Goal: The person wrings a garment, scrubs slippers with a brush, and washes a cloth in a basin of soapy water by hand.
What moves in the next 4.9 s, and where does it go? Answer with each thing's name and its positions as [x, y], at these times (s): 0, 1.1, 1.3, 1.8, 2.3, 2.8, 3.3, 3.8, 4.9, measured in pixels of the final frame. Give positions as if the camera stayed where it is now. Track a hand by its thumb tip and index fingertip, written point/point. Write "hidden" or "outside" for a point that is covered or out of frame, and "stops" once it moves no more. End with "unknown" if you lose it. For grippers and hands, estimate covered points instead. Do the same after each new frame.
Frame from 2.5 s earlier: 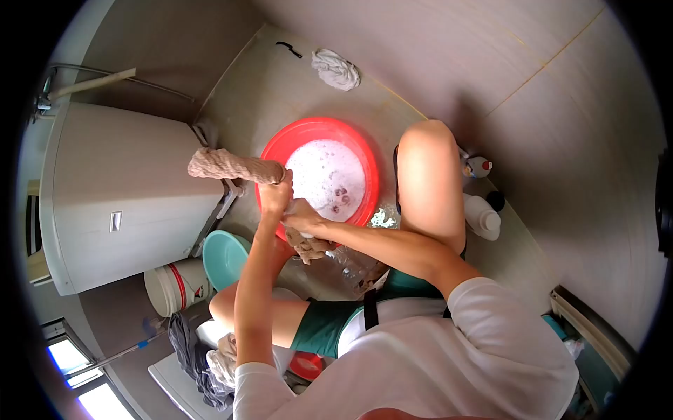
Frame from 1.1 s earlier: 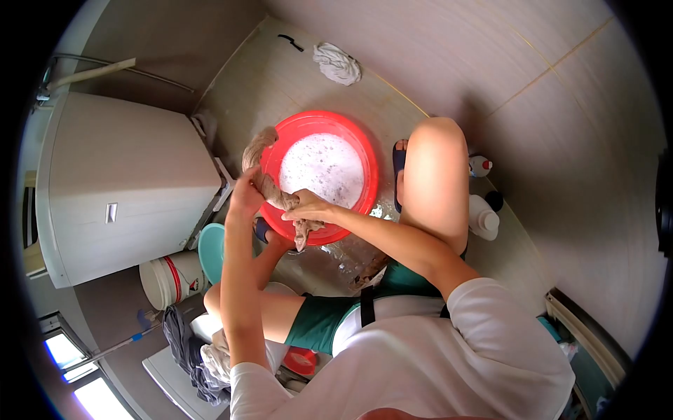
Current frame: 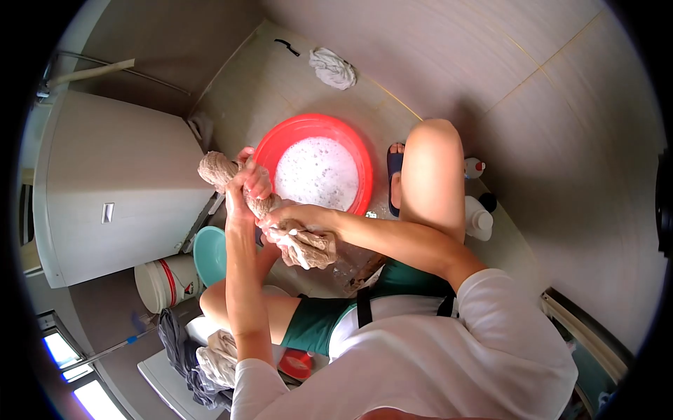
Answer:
beige knit garment: [265, 204] [287, 185] [278, 175] [264, 199] [256, 220] [238, 194] [259, 178] [279, 180] [258, 189]
left hand: [249, 162]/[250, 152] [291, 177]/[287, 178] [282, 178]/[280, 178] [238, 182]/[253, 167] [225, 230]/[213, 179] [258, 173]/[255, 157] [277, 167]/[270, 164] [287, 175]/[276, 175] [265, 179]/[266, 178]
right hand: [266, 225]/[266, 231] [290, 210]/[298, 209] [288, 216]/[293, 203] [279, 228]/[281, 223] [265, 232]/[247, 241] [264, 226]/[265, 225] [277, 210]/[281, 206] [297, 202]/[303, 195] [283, 176]/[287, 182]

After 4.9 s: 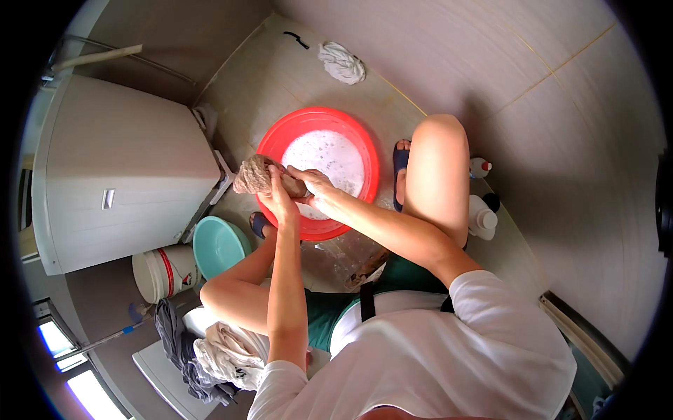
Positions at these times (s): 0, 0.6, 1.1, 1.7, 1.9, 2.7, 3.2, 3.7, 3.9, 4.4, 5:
beige knit garment: [265, 178] [258, 195] [257, 192] [251, 211] [255, 217] [238, 190] [264, 165] [274, 170] [278, 170] [281, 173] [277, 164]
left hand: [273, 168]/[274, 168] [233, 195]/[240, 170] [218, 194]/[224, 184] [265, 189]/[251, 190] [272, 202]/[259, 208] [242, 152]/[246, 178] [291, 146]/[280, 167] [302, 150]/[293, 163] [306, 151]/[298, 166] [310, 153]/[304, 168] [257, 147]/[259, 148]
right hand: [292, 166]/[295, 173] [281, 178]/[287, 176] [294, 163]/[298, 159] [311, 139]/[308, 145] [303, 144]/[302, 146] [239, 274]/[254, 258] [286, 258]/[296, 250] [297, 248]/[300, 244] [296, 247]/[297, 245] [286, 209]/[274, 219] [301, 208]/[301, 206]

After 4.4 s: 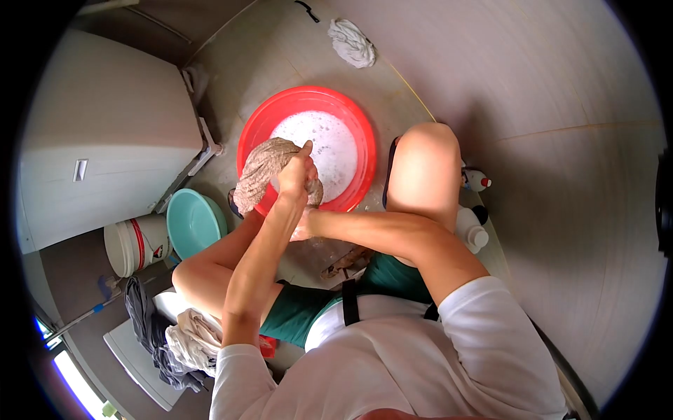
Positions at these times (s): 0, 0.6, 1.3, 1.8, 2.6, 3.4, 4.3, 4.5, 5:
beige knit garment: [273, 159] [271, 152] [272, 175] [289, 167] [279, 202] [130, 377] [166, 368] stops
left hand: [310, 142]/[302, 159] [252, 129]/[253, 129] [239, 168]/[244, 162] [235, 197]/[239, 161] [324, 228]/[264, 180] [132, 367]/[116, 377] [222, 218]/[202, 198] [281, 214]/[272, 208] [286, 216]/[273, 214]
right hand: [275, 200]/[260, 210] [290, 199]/[290, 196] [308, 153]/[303, 128] [291, 162]/[279, 121] [258, 155]/[256, 142] [277, 166]/[277, 163] [332, 162]/[343, 148] [350, 191]/[361, 182] [332, 190]/[338, 186]

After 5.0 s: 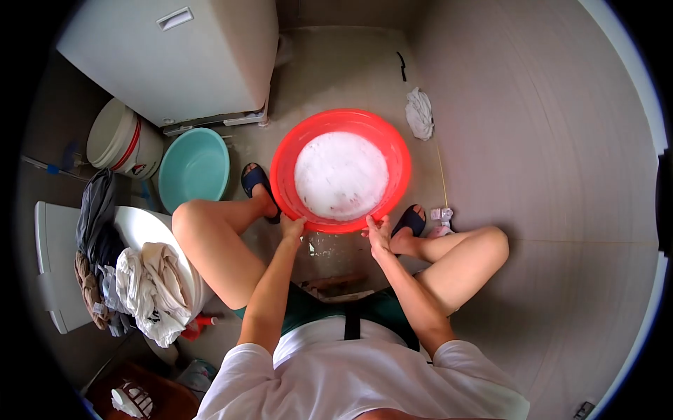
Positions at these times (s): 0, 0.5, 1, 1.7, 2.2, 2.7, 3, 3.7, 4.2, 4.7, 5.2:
red plastic basin: [341, 171] [337, 173] [346, 177] [343, 179] [346, 181] [348, 183] [346, 185] [355, 173] [349, 142] [339, 132] [345, 132]
left hand: [304, 217]/[290, 208] [311, 232]/[306, 225] [319, 225]/[309, 220] [309, 228]/[299, 221] [314, 226]/[308, 223] [316, 230]/[314, 228] [318, 232]/[314, 226] [336, 225]/[336, 227] [304, 181]/[311, 180] [307, 174]/[313, 175] [327, 181]/[335, 182]
right hand: [368, 216]/[373, 216] [368, 226]/[374, 224] [376, 226]/[381, 227] [367, 233]/[371, 233] [372, 232]/[372, 233] [375, 233]/[376, 234] [372, 241]/[371, 237] [389, 210]/[394, 210] [407, 166]/[408, 161] [454, 230]/[450, 228] [448, 224]/[446, 228]

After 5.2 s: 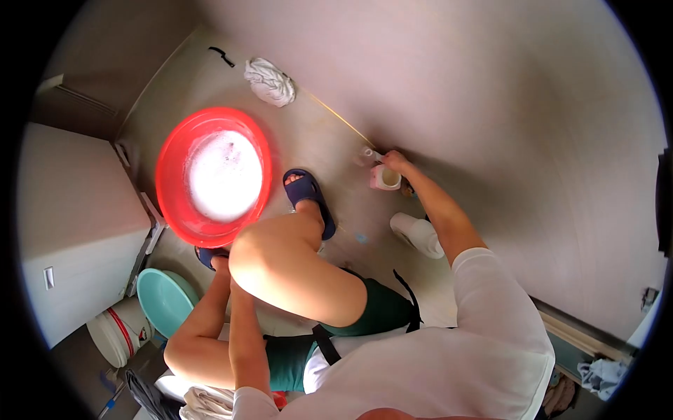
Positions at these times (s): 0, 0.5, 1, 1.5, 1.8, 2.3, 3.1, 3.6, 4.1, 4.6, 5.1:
red plastic basin: [213, 177] [215, 177] [206, 182] [200, 177] stops
small white scrub brush: [375, 155] [374, 153] [366, 134] hidden hidden hidden [293, 142] [281, 138] [287, 153] [283, 149] [267, 138]
left hand: [233, 239]/[241, 232] [247, 225]/[253, 220] [217, 243]/[218, 240] [128, 288]/[127, 275] [157, 307]/[159, 295] [150, 276]/[151, 264] [203, 184]/[209, 182] [273, 178]/[274, 165] [238, 186]/[230, 160] [184, 192]/[185, 191] [277, 182]/[280, 182]
right hand: [380, 158]/[383, 161] [374, 160]/[377, 160] [378, 147]/[376, 143] [374, 216]/[376, 193] [402, 231]/[407, 213] [394, 201]/[392, 187] [295, 149]/[297, 138] [288, 147]/[281, 134] [289, 158]/[281, 145] [290, 156]/[283, 143] [274, 145]/[266, 134]

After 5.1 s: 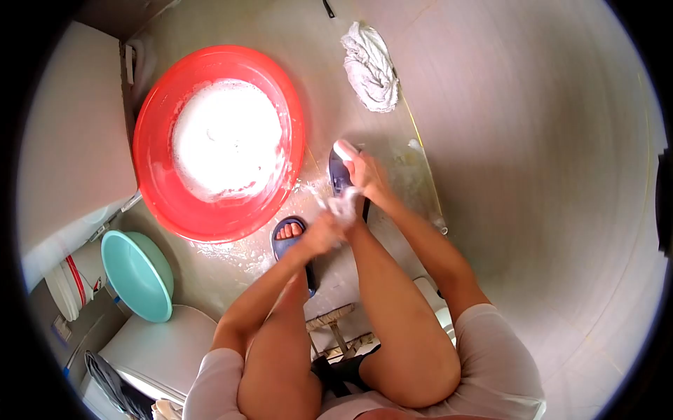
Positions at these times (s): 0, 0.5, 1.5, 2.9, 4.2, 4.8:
small white scrub brush: [345, 151] [350, 154] [330, 166] [348, 184] [358, 157] [299, 222]
left hand: [335, 217]/[335, 214] [360, 215]/[349, 192] [362, 234]/[351, 209] [340, 219]/[346, 219] [322, 210]/[340, 217] [263, 268]/[266, 264]
right hand: [349, 166]/[345, 145] [354, 169]/[349, 146] [340, 174]/[325, 160] [355, 197]/[347, 176] [359, 167]/[352, 146] [303, 231]/[296, 211]

